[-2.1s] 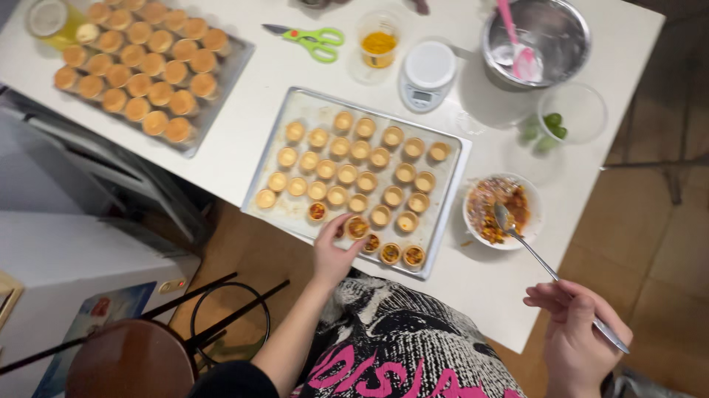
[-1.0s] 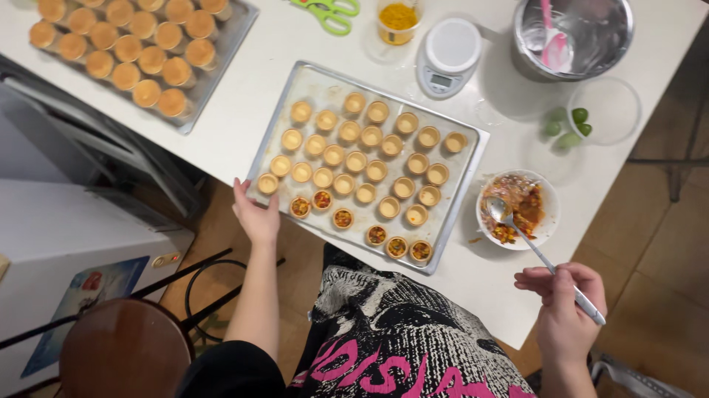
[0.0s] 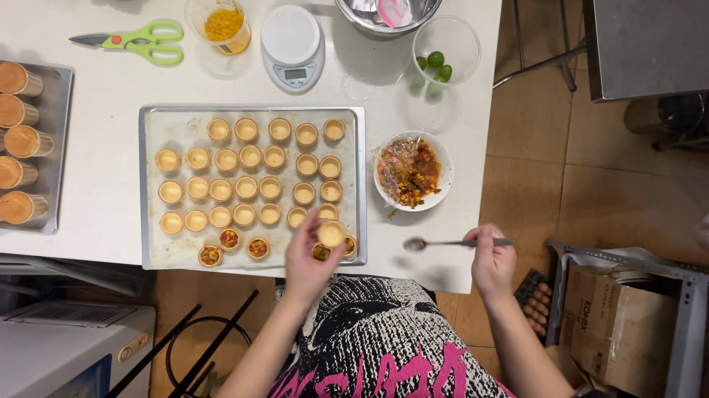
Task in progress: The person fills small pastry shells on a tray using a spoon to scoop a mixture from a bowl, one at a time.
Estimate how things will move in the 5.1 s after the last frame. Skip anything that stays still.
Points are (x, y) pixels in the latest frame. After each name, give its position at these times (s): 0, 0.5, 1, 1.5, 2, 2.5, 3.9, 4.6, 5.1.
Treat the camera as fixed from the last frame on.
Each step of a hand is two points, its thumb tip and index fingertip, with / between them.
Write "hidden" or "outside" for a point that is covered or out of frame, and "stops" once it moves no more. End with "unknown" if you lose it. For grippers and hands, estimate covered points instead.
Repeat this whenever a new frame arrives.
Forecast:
long metal spoon: (456, 243) (432, 228) (431, 227) (438, 233) (446, 240) (440, 235) (495, 190) (457, 181) (452, 186)
small pastry shell: (330, 234) (354, 231) (349, 233) (361, 223) (361, 229) stops
left hand: (340, 243)/(313, 209) (360, 242)/(344, 204) (357, 245)/(338, 208) (368, 236)/(349, 197) (367, 241)/(349, 202) stops
right hand: (482, 227)/(468, 239) (399, 227)/(394, 212) (403, 222)/(405, 221) (445, 212)/(444, 212) (407, 224)/(406, 218) (403, 220)/(404, 215) (527, 166)/(500, 179) (463, 199)/(461, 187) (457, 204)/(454, 193)

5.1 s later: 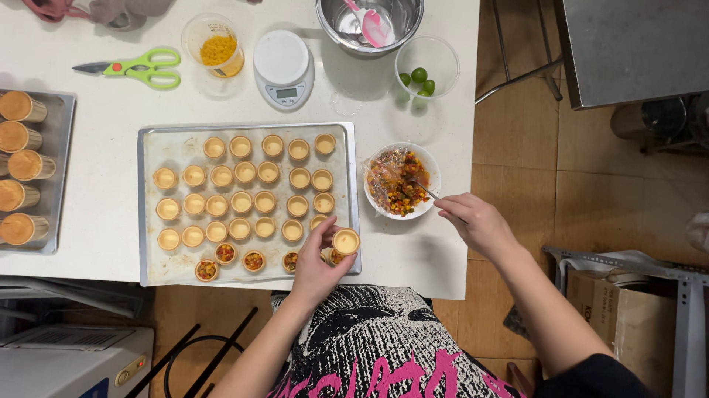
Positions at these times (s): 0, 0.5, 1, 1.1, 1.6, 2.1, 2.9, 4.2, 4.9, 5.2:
long metal spoon: (434, 197) (431, 200) (430, 204) (431, 203) (436, 200) (443, 193) (461, 200) (473, 226) (445, 189) (439, 195)
small pastry shell: (346, 241) (347, 244) (348, 244) (348, 248) (345, 245) (339, 244) (357, 221) (397, 209) (347, 225) (342, 221)
left hand: (353, 256)/(335, 219) (355, 256)/(336, 219) (355, 257)/(336, 221) (354, 257)/(335, 220) (352, 257)/(334, 221) (347, 257)/(329, 222) (362, 234)/(346, 201) (397, 227)/(384, 185) (350, 242)/(336, 207) (346, 239)/(329, 206)
right hand: (440, 215)/(437, 204) (443, 221)/(436, 209) (442, 220)/(432, 212) (442, 221)/(433, 212) (442, 215)/(440, 208) (459, 190)/(448, 192) (492, 202)/(476, 203) (497, 245)/(492, 236) (461, 199)/(454, 193) (449, 197)/(442, 197)

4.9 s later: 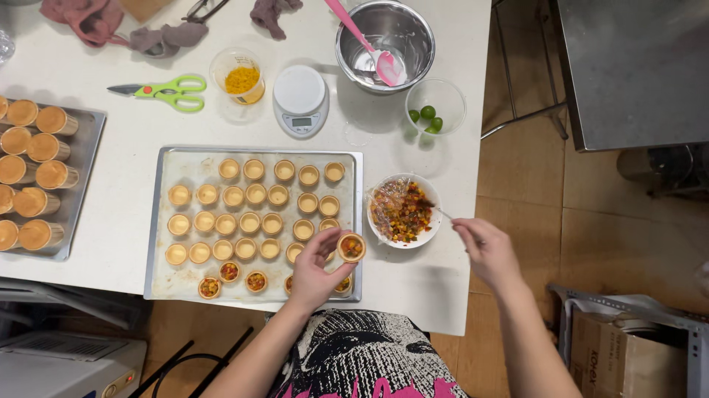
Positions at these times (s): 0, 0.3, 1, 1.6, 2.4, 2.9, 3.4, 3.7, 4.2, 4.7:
long metal spoon: (448, 217) (441, 222) (465, 227) (464, 224) (467, 237) (490, 259) (476, 291) (471, 316) (466, 346) (460, 343)
small pastry shell: (351, 247) (347, 243) (356, 243) (377, 233) (372, 236) (409, 235) (400, 253) (401, 264) (396, 280) (393, 279)
left hand: (354, 263)/(342, 228) (350, 260)/(336, 227) (360, 257)/(346, 225) (379, 248)/(370, 214) (375, 249)/(366, 217) (407, 252)/(402, 212) (400, 271)/(396, 224) (400, 280)/(396, 232) (396, 296)/(394, 245) (391, 298)/(393, 250)
right hand: (462, 227)/(456, 221) (451, 224)/(444, 225) (494, 227)/(480, 229) (484, 223)/(472, 224) (493, 235)/(478, 237) (536, 266)/(515, 263) (502, 311)/(495, 308) (505, 335)/(496, 332) (490, 380)/(485, 366) (477, 381)/(470, 365)

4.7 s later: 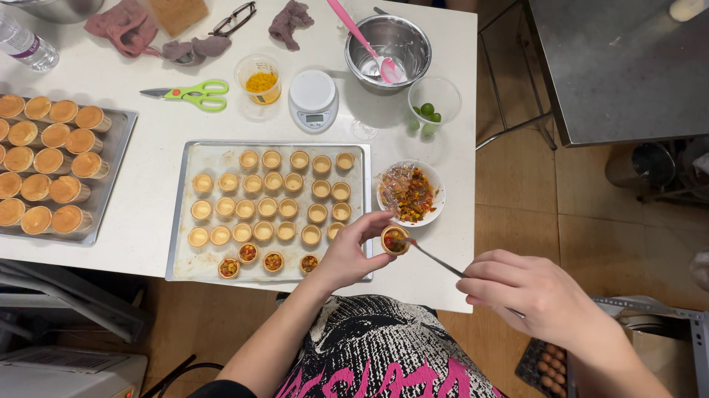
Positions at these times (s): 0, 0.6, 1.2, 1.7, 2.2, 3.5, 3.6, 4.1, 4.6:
long metal spoon: (454, 271) (457, 273) (465, 271) (455, 274) (467, 274) (444, 222) (445, 224) (478, 219) (469, 229)
small pastry shell: (395, 240) (396, 242) (397, 242) (401, 242) (397, 240) (368, 236) (369, 238) (372, 227) (401, 215)
left hand: (395, 257)/(394, 214) (396, 258)/(396, 218) (397, 257)/(396, 220) (398, 258)/(399, 219) (396, 257)/(396, 218) (373, 250)/(360, 221) (373, 252)/(361, 221) (377, 242)/(366, 211) (401, 233)/(392, 193)
right hand: (471, 304)/(464, 285) (476, 304)/(468, 287) (482, 300)/(476, 285) (473, 303)/(466, 284) (482, 301)/(472, 284) (454, 227)/(451, 227) (459, 223)/(452, 227) (508, 217)/(491, 222) (511, 243)/(492, 240)

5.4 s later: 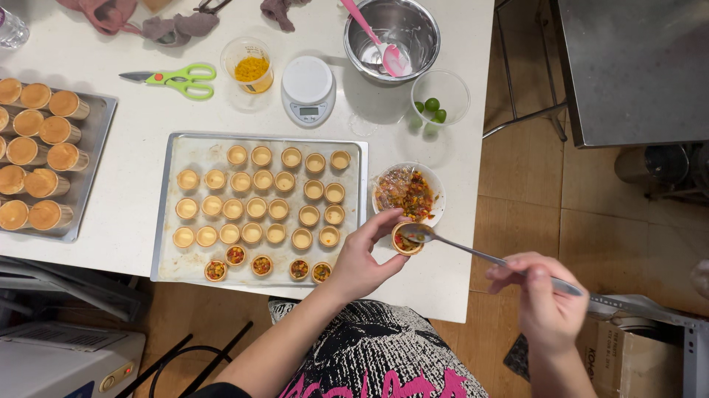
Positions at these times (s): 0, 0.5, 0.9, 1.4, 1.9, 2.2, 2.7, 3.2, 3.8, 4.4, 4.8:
long metal spoon: (483, 256) (499, 254) (501, 247) (504, 259) (479, 270) (503, 278) (498, 261) (464, 264) (468, 259) (471, 249) (466, 246)
small pastry shell: (408, 238) (406, 238) (407, 239) (406, 230) (415, 220) (409, 218) (408, 216) (416, 218) (431, 209) (442, 200) (449, 203)
left hand: (407, 256)/(402, 211) (405, 254)/(399, 210) (407, 256)/(400, 209) (407, 246)/(400, 202) (416, 239)/(407, 192) (413, 235)/(399, 191) (410, 232)/(398, 191) (416, 235)/(410, 191) (429, 223)/(435, 181) (441, 212)/(445, 186) (441, 215)/(433, 202)
right hand: (536, 267)/(511, 266) (558, 265)/(533, 264) (561, 249)/(535, 257) (561, 265)/(538, 275) (533, 310)/(498, 290) (557, 322)/(521, 301) (562, 295)/(522, 281) (488, 310)/(474, 284) (513, 301)/(478, 282) (521, 274)/(486, 265) (513, 272)/(482, 265)

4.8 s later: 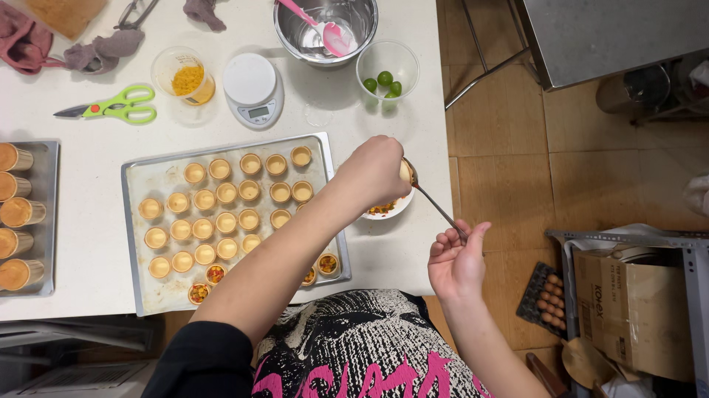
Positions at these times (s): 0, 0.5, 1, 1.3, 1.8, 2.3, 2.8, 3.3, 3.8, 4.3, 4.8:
long metal spoon: (440, 210) (438, 210) (438, 210) (447, 209) (454, 235) (449, 233) (474, 220) (431, 227) (434, 224) (455, 197) (445, 191)
small pastry shell: (405, 172) (407, 175) (409, 176) (410, 171) (399, 185) (371, 205) (363, 200) (367, 192) (369, 187) (398, 153) (417, 150)
left hand: (400, 187)/(389, 175) (398, 188)/(390, 174) (399, 189)/(392, 176) (403, 184)/(401, 165) (401, 205)/(391, 160) (370, 222)/(355, 180) (367, 219)/(348, 176) (374, 210)/(353, 163) (377, 204)/(359, 158) (401, 168)/(396, 133) (410, 165)/(405, 146)
right hand: (490, 225)/(459, 225) (486, 224)/(456, 224) (486, 225)/(457, 225) (500, 232)/(466, 230) (483, 270)/(470, 258) (485, 256)/(477, 244) (517, 245)/(505, 234) (466, 260)/(453, 237) (470, 258)/(449, 238) (509, 219)/(474, 210) (492, 212)/(464, 207)

